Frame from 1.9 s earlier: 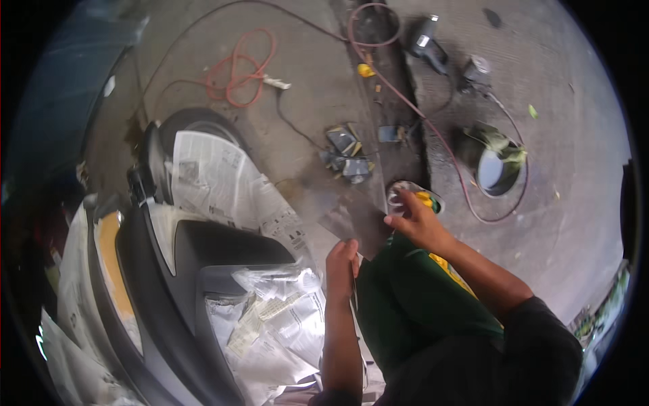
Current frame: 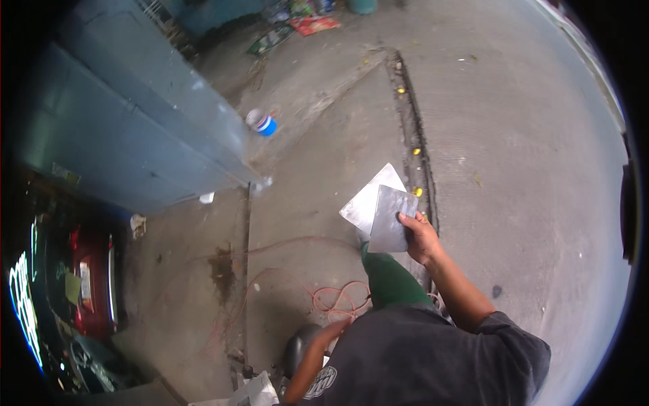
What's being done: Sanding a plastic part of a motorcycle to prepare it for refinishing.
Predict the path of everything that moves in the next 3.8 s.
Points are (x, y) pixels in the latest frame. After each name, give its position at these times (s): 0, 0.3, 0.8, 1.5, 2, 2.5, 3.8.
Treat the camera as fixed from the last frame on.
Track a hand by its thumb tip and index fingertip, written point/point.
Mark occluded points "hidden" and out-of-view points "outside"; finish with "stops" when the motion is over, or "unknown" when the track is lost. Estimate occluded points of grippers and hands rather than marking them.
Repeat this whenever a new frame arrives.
light silver metal putty scraper: (369, 197) (281, 181) (221, 184) (238, 153) (262, 140) stops
dark metal putty scraper: (391, 219) (306, 187) (292, 135) (262, 120) hidden hidden hidden
left hand: (341, 324)/(346, 322) (286, 205)/(298, 200) (225, 193)/(220, 190) (230, 154)/(233, 155) (258, 141)/(259, 143) stops
right hand: (397, 215)/(391, 208) (312, 177)/(308, 180) (294, 135)/(294, 133) (264, 118)/(267, 119) (256, 126)/(257, 128) (259, 130)/(261, 133) (260, 131)/(262, 133)

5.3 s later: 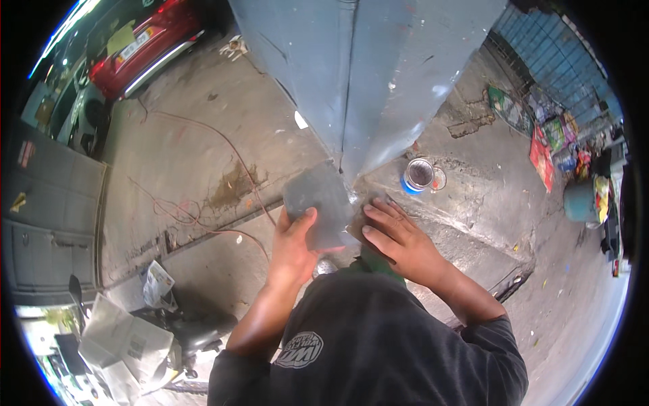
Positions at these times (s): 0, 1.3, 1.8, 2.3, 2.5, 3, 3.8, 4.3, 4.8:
light silver metal putty scraper: (318, 205) (307, 208) (323, 198) (400, 225) (401, 211) (392, 219) (403, 222) (409, 223) (419, 224)
dark metal putty scraper: (374, 223) (386, 228) (402, 228) (409, 195) (407, 191) (388, 206) (400, 202) (410, 188) (415, 186)
red hardener tube: (431, 177) (431, 177) (431, 177) (431, 177) (431, 177) (431, 175) (475, 175) (515, 213) (490, 237)
left hand: (311, 208)/(311, 194) (309, 228)/(295, 211) (316, 209)/(306, 191) (398, 222)/(395, 213) (399, 207)/(393, 202) (393, 214)/(384, 216) (404, 221)/(393, 218) (409, 228)/(399, 214) (415, 230)/(409, 219)
right hand: (379, 252)/(359, 231) (388, 262)/(363, 249) (406, 242)/(394, 223) (421, 198)/(409, 194) (428, 198)/(414, 198) (430, 187)/(429, 187) (466, 190)/(463, 185) (510, 199)/(502, 199) (473, 220)/(466, 213)

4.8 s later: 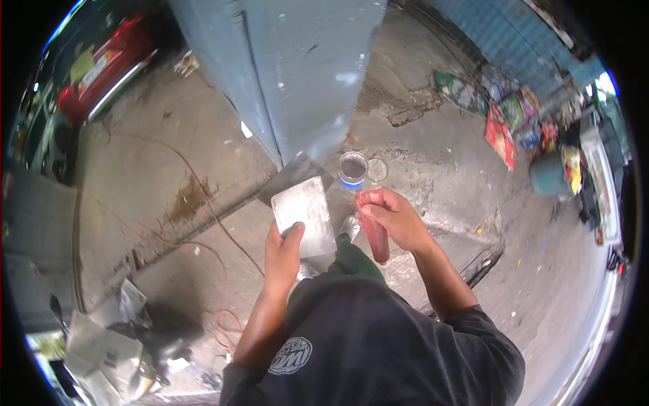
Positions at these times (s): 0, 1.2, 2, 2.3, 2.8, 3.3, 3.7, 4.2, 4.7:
light silver metal putty scraper: (304, 217) (308, 201) (301, 195) (304, 195) (308, 198) (302, 195) (308, 173) (324, 204) (332, 209)
dark metal putty scraper: (295, 180) (279, 161) (269, 156) (271, 155) (279, 155) (282, 154) (305, 133) (320, 185) (321, 197)
red hardener tube: (373, 223) (370, 196) (364, 200) (363, 197) (360, 197) (355, 196) (433, 177) (400, 148) (365, 154)
left hand: (297, 224)/(296, 213) (303, 206)/(304, 188) (295, 200)/(296, 182) (299, 200)/(301, 182) (304, 204)/(305, 185) (303, 202)/(303, 187) (302, 181)/(297, 166) (321, 205)/(313, 203) (333, 203)/(321, 210)
right hand: (366, 206)/(360, 200) (352, 193)/(350, 188) (350, 205)/(348, 197) (351, 204)/(352, 200) (352, 204)/(350, 200) (359, 203)/(358, 196) (438, 165)/(429, 162) (400, 147)/(404, 150) (382, 169)/(382, 172)

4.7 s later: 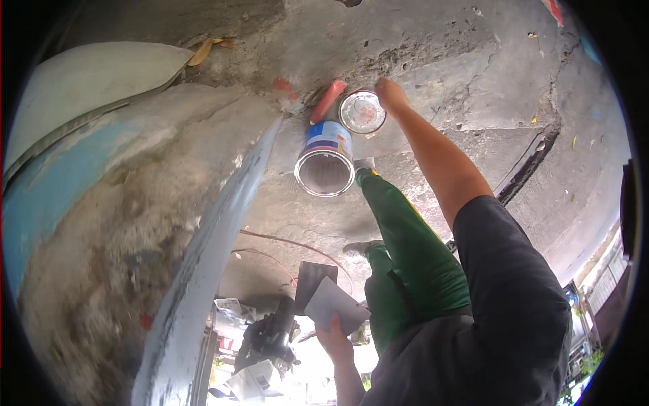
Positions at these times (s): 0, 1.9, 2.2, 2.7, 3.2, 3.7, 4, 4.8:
light silver metal putty scraper: (336, 307) (330, 378) (333, 402) outside outside outside outside outside
dark metal putty scraper: (315, 285) (296, 373) outside outside outside outside outside outside
round metal can lid: (362, 112) (339, 194) stops
left hand: (334, 316)/(325, 309) (332, 384)/(323, 375) (334, 405)/(324, 399) outside outside outside outside outside
right hand: (376, 88)/(377, 87) (376, 277)/(386, 261) outside/(297, 404) outside outside outside outside outside

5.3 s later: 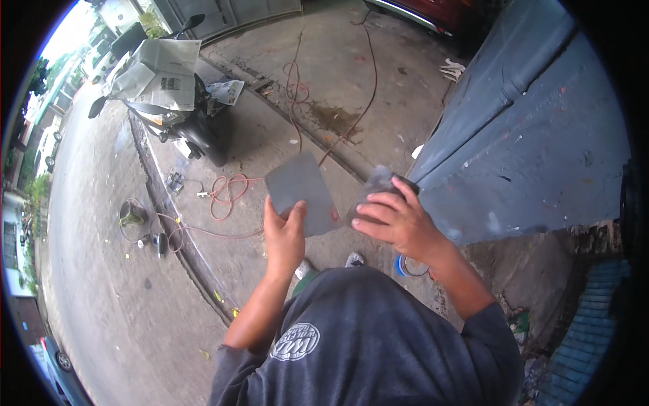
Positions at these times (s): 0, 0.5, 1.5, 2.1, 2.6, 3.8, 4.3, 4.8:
light silver metal putty scraper: (302, 195) (305, 192) (302, 188) (314, 187) (328, 178) (292, 82) (292, 66) (285, 55)
dark metal putty scraper: (382, 199) (356, 209) (358, 208) (380, 201) (377, 196) (323, 88) (334, 61) (327, 64)
left hand: (304, 203)/(292, 189) (304, 199)/(293, 184) (303, 195)/(293, 184) (316, 198)/(305, 185) (329, 183)/(317, 174) (291, 84)/(285, 82) (293, 68)/(285, 67) (287, 58)/(280, 56)
right hand: (378, 229)/(356, 222) (367, 238)/(346, 228) (369, 239)/(344, 234) (383, 230)/(362, 223) (390, 223)/(369, 217) (333, 103)/(316, 92) (335, 76)/(322, 74) (332, 78)/(318, 72)

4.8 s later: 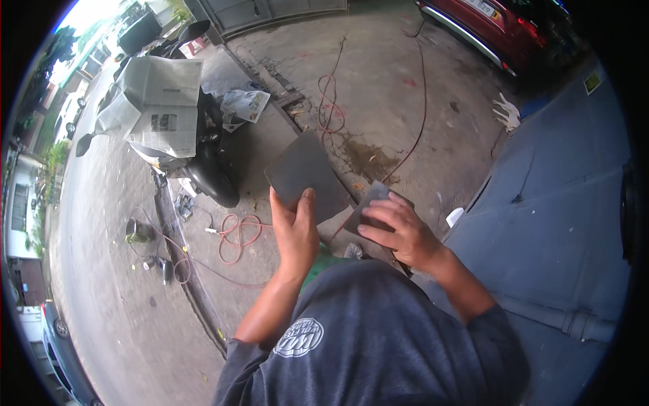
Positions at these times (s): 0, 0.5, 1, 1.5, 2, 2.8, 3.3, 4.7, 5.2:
light silver metal putty scraper: (306, 179) (307, 183) (334, 202) (329, 183) (293, 185) (167, 366) (144, 375) (85, 351) (78, 344)
dark metal putty scraper: (377, 211) (383, 199) (382, 210) (396, 225) (363, 211) (173, 348) (140, 365) (78, 336) (70, 329)
left hand: (310, 191)/(297, 176) (301, 192)/(297, 177) (335, 210)/(333, 188) (332, 195)/(323, 168) (287, 198)/(286, 185) (171, 371)/(167, 366) (144, 377)/(144, 376) (85, 353)/(87, 353) (78, 345)/(79, 346)
right hand: (380, 240)/(358, 234) (392, 213)/(385, 196) (383, 194)/(374, 178) (395, 212)/(385, 192) (361, 218)/(357, 203) (189, 355)/(183, 362) (150, 364)/(143, 374) (82, 336)/(81, 343) (74, 332)/(74, 337)

